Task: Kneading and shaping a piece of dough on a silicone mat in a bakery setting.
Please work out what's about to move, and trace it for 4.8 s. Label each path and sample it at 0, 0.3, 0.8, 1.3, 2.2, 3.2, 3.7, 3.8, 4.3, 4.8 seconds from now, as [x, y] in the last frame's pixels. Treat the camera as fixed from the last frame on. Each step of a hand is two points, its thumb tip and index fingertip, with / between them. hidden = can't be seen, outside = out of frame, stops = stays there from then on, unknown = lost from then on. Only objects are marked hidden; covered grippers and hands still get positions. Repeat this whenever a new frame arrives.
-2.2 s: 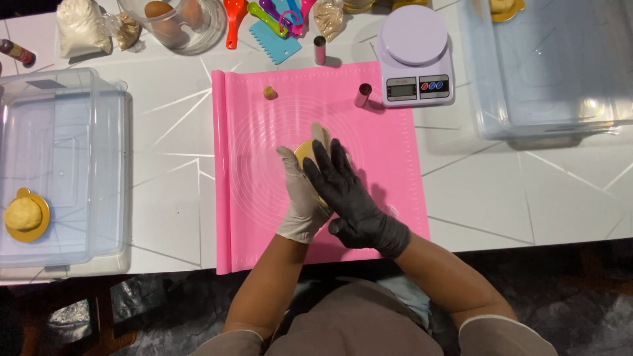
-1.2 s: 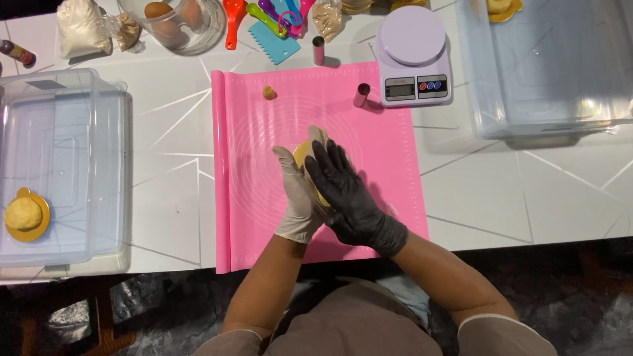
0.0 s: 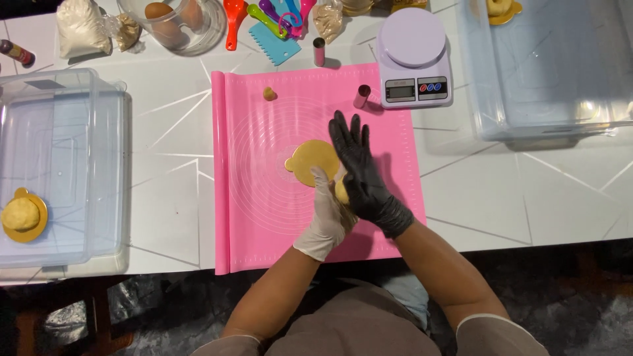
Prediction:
pale yellow dough ball: [343, 189] [343, 187] [342, 187] [341, 187] [329, 196] [337, 186] [348, 180] [334, 186] [349, 181] [337, 189]
left hand: [303, 156]/[349, 148] [299, 159]/[346, 140] [293, 160]/[341, 142] [292, 157]/[342, 140] [289, 145]/[333, 130] [289, 155]/[314, 123] [301, 164]/[324, 124] [287, 149]/[311, 112] [298, 162]/[327, 129] [287, 152]/[317, 118]
right hand: [339, 191]/[327, 128] [330, 195]/[327, 131] [328, 228]/[311, 154] [334, 204]/[328, 139] [326, 220]/[314, 149] [353, 197]/[328, 134] [379, 163]/[347, 112] [358, 206]/[333, 136] [364, 175]/[342, 114] [351, 199]/[337, 133]

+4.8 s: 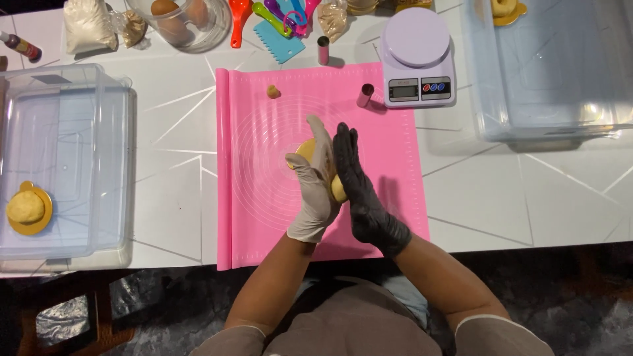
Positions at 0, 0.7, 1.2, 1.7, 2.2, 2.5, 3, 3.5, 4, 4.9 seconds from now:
pale yellow dough ball: [338, 188] [340, 188] [350, 179] [341, 189] [350, 183] [350, 179] [341, 177] [344, 179] [343, 179] [352, 178]
left hand: [289, 151]/[319, 118] [291, 159]/[321, 123] [298, 159]/[329, 127] [284, 151]/[316, 118] [299, 158]/[328, 123] [299, 153]/[328, 118] [291, 150]/[319, 115] [294, 162]/[314, 130] [291, 150]/[319, 117] [300, 152]/[324, 123]
right hand: [352, 197]/[340, 132] [339, 151]/[340, 126] [374, 156]/[348, 105] [358, 201]/[336, 132] [371, 166]/[344, 112] [359, 175]/[347, 121] [361, 188]/[341, 114] [363, 170]/[342, 124] [371, 162]/[341, 110] [330, 169]/[344, 112]

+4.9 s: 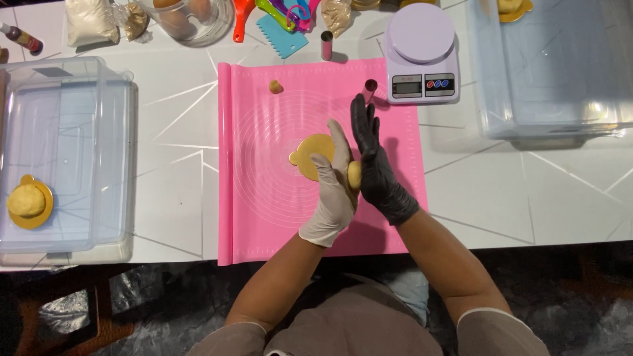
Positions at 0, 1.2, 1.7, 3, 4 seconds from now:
pale yellow dough ball: [354, 175] [344, 184] [358, 177] [345, 188] [348, 179]
right hand: [332, 166]/[347, 109] [363, 205]/[340, 126] [374, 176]/[348, 113] [363, 209]/[341, 134] [370, 189]/[345, 119]

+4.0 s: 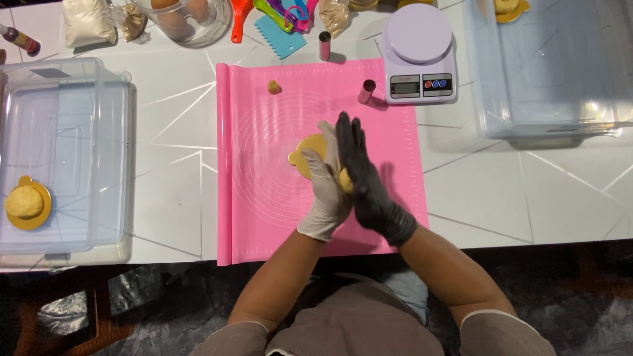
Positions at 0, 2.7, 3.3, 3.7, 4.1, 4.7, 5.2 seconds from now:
left hand: [300, 159]/[320, 131] [300, 158]/[318, 130] [308, 156]/[329, 131] [305, 155]/[331, 128] [313, 153]/[339, 126] [306, 158]/[328, 130] [305, 159]/[328, 131]
right hand: [368, 191]/[343, 121] [373, 161]/[349, 114] [351, 198]/[348, 132] [365, 177]/[356, 115] [365, 163]/[355, 110] [366, 188]/[350, 126] [366, 178]/[344, 117]

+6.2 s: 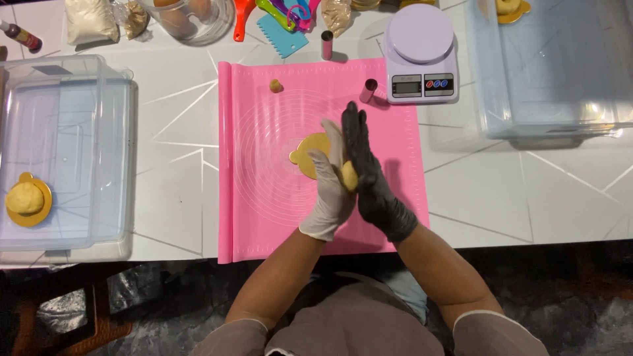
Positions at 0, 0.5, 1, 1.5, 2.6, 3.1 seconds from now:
pale yellow dough ball: [348, 176] [348, 187] [355, 182] [346, 190] [350, 190] [355, 186]
left hand: [304, 150]/[327, 120] [301, 153]/[326, 125] [309, 160]/[335, 133] [304, 157]/[331, 128] [294, 156]/[321, 130] [311, 163]/[344, 134]
right hand: [367, 177]/[344, 117] [364, 175]/[346, 118] [366, 173]/[355, 114] [365, 205]/[345, 133] [363, 201]/[350, 132] [362, 181]/[357, 123]

